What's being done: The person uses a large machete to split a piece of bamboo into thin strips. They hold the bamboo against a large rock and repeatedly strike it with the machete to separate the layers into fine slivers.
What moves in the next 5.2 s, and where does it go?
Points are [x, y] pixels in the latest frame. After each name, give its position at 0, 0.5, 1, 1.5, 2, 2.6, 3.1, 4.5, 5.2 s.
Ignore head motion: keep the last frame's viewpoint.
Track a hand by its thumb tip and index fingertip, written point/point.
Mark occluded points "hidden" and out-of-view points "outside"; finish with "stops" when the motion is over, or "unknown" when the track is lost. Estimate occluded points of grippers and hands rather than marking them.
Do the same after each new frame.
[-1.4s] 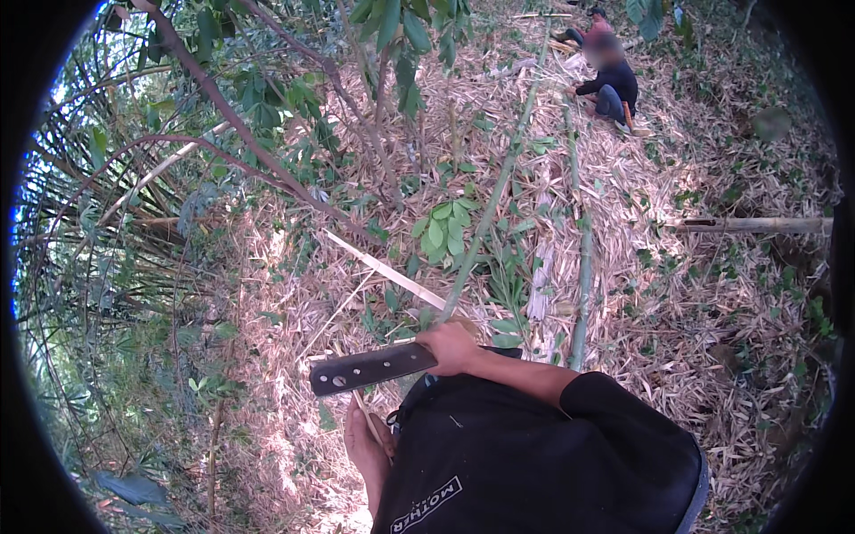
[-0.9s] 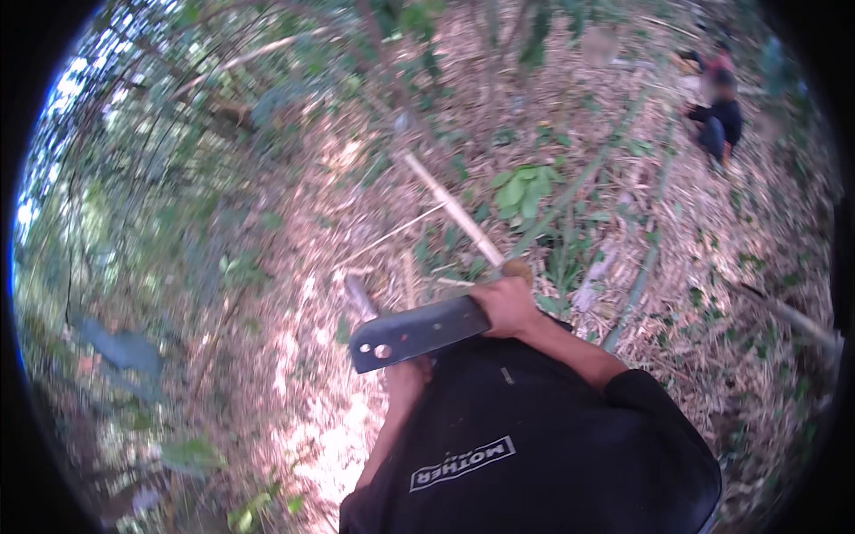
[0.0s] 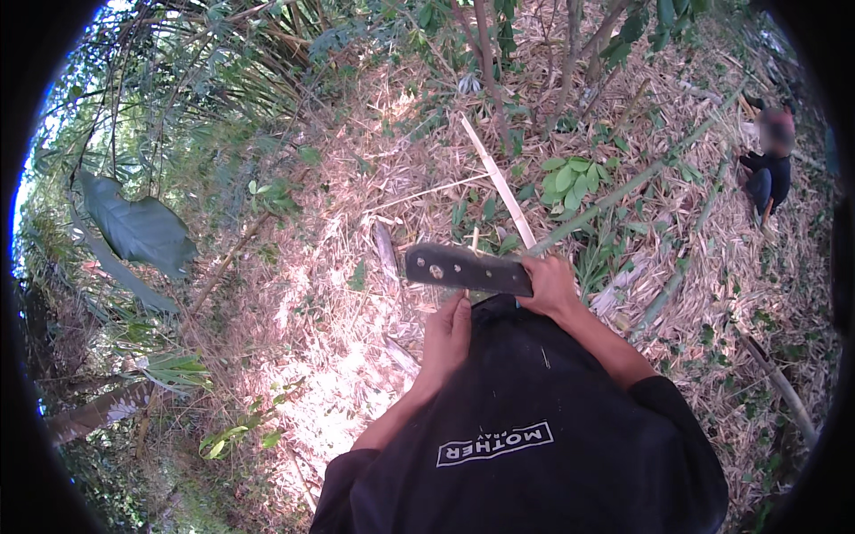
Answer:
dark machete with holes in the blade: [481, 272] [498, 220] [468, 274] [471, 275] [477, 297] [507, 184] [521, 168] [503, 237] [491, 234]
short thin bamboo strip: [474, 244] [483, 271] [467, 248] [462, 249] [469, 256] [477, 251] [477, 264] [467, 268] [474, 271]
left hand: [465, 303]/[471, 303] [467, 310]/[474, 298] [459, 307]/[469, 305] [458, 306]/[454, 283] [470, 309]/[457, 284] [473, 298]/[467, 282] [477, 298]/[466, 280] [471, 287]/[473, 282] [477, 299]/[469, 278]
right hand: [515, 289]/[524, 271] [517, 258]/[530, 249] [504, 295]/[514, 279] [507, 292]/[516, 275] [511, 298]/[513, 278] [487, 246]/[513, 251] [483, 238]/[503, 242] [530, 252]/[533, 233] [531, 256]/[543, 244]

